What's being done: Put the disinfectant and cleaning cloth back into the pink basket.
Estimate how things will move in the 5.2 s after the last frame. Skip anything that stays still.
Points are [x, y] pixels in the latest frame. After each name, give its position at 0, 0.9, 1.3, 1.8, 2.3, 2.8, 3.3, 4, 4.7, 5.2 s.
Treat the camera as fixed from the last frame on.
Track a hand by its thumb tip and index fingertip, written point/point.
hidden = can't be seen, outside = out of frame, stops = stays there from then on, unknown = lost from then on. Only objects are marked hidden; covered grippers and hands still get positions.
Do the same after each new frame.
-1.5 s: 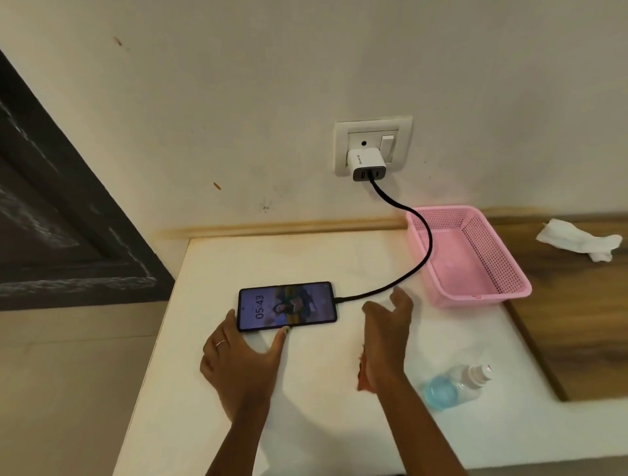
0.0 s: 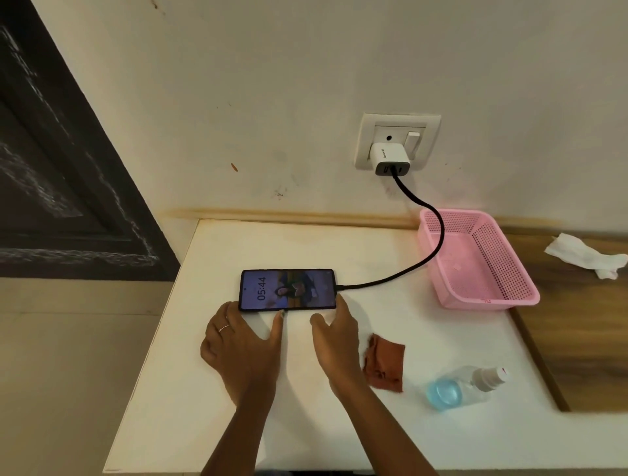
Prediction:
black smartphone: [289, 290] [294, 273] stops
clear spray bottle of blue disinfectant: [465, 387] [465, 387] [465, 387] [465, 387] [466, 379] [457, 373] [452, 353] [469, 240] [466, 227] [474, 232]
left hand: [276, 317]/[234, 309] [276, 315]/[238, 292] [288, 338]/[275, 315] [367, 412]/[350, 361] [384, 431]/[361, 380] [397, 402]/[367, 353] [404, 392]/[374, 353] [403, 389]/[371, 354] [403, 389]/[370, 354] [389, 381]/[369, 352]
right hand: [315, 315]/[334, 291] [315, 313]/[343, 277] [360, 356]/[350, 329] [471, 412]/[477, 407] [444, 387]/[476, 357] [441, 384]/[464, 356] [441, 362]/[459, 331] [457, 242]/[478, 229] [449, 233]/[487, 215] [403, 345]/[401, 329]

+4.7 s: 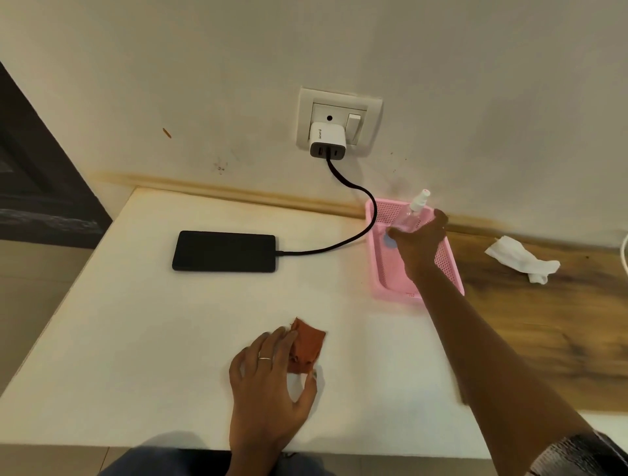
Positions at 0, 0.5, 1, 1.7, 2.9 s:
small rust-red cleaning cloth: [305, 346] [305, 346] [300, 342] [406, 271] hidden
left hand: [314, 374]/[291, 338] [301, 366]/[289, 336] stops
right hand: [388, 224]/[428, 210] [321, 332]/[323, 316] [306, 331]/[316, 339] [414, 244]/[413, 260] [397, 270]/[402, 273]

